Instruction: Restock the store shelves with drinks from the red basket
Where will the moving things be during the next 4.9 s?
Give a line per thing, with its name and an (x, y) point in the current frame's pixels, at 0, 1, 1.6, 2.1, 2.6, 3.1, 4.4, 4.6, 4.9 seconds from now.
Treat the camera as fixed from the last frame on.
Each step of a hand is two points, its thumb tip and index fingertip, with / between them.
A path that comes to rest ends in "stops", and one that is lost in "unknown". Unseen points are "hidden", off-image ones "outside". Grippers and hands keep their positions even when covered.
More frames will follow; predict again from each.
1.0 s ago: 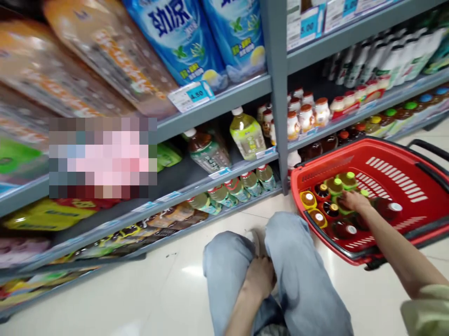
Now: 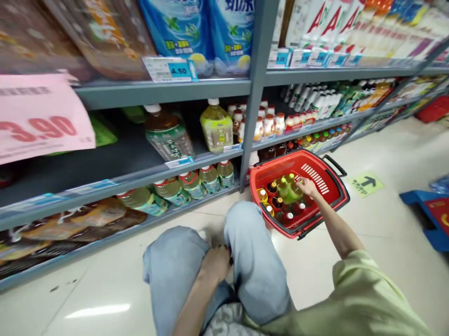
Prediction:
light green tea bottle with green cap: (290, 191) (246, 196) (41, 318) (124, 236) (131, 236) (135, 240) (138, 247) (140, 244) (152, 246)
left hand: (227, 261)/(229, 260) (223, 244)/(211, 219) (127, 295)/(146, 259) (180, 261)/(164, 240) (185, 260)/(169, 240) (152, 278)/(177, 242) (153, 280)/(192, 239) (175, 277)/(175, 246) (196, 260)/(139, 261)
right hand: (297, 183)/(298, 183) (259, 166)/(268, 163) (12, 261)/(49, 244) (136, 178)/(112, 193) (144, 175)/(121, 190) (147, 178)/(130, 185) (136, 188)/(118, 199) (140, 189)/(119, 197) (143, 193)/(134, 207)

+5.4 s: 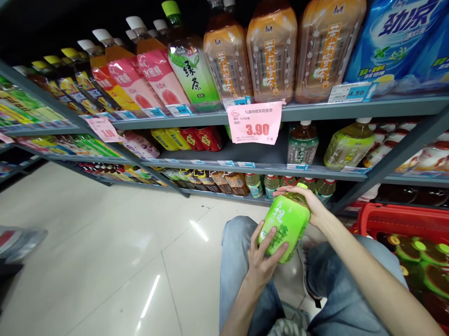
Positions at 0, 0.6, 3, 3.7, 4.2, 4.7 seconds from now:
light green tea bottle with green cap: (285, 225) (283, 229) (237, 196) (224, 179) (228, 157) (241, 142)
left hand: (278, 247)/(287, 248) (281, 252)/(266, 235) unknown
right hand: (287, 189)/(279, 190) (283, 191)/(276, 193) (232, 200)/(241, 182) (230, 187)/(224, 178) (233, 164)/(224, 147) (240, 152)/(245, 127)

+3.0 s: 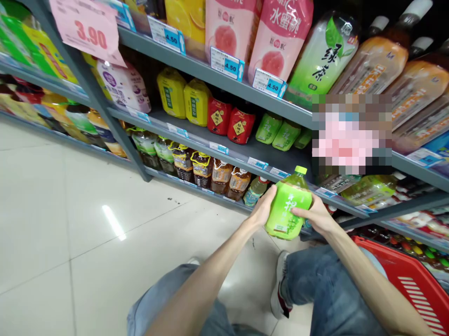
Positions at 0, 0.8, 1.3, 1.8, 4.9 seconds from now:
light green tea bottle with green cap: (289, 206) (291, 182) (288, 159) (293, 148) (290, 153)
right hand: (290, 211)/(291, 191) (288, 194)/(289, 183) (279, 168)/(286, 148) (283, 157)/(298, 136) (307, 143)/(300, 135)

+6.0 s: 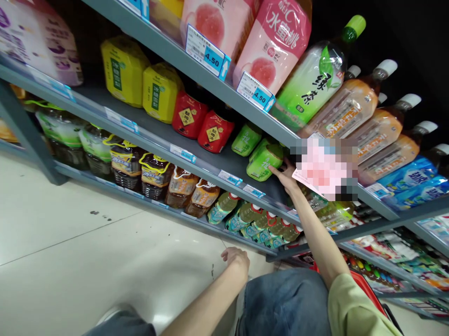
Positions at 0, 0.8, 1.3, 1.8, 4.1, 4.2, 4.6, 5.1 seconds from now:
tea bottle with dark green label and white cap: hidden hidden outside outside outside outside (419, 287) (331, 259)
left hand: (237, 278)/(243, 268) (236, 258)/(234, 249) (248, 273)/(243, 266) (257, 296)/(251, 284) (270, 280)/(266, 273) (281, 275)/(278, 271) (323, 291)/(314, 257) (325, 289)/(301, 248)

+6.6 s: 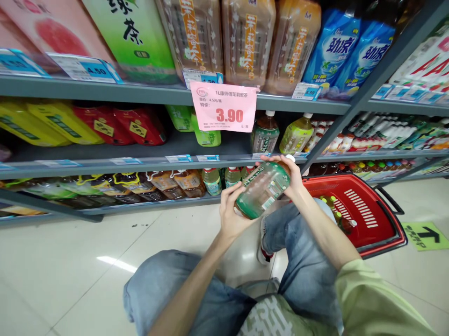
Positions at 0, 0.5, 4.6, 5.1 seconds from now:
tea bottle with dark green label and white cap: (264, 189) (267, 188) (280, 206) (288, 200)
tea bottle with dark green label and white cap: (265, 133) (265, 133) hidden (286, 131)
left hand: (259, 207)/(245, 189) (240, 192)/(249, 186) unknown
right hand: (280, 156)/(272, 160) (279, 159)/(271, 161) (272, 202)/(269, 200) (285, 173)/(279, 179)

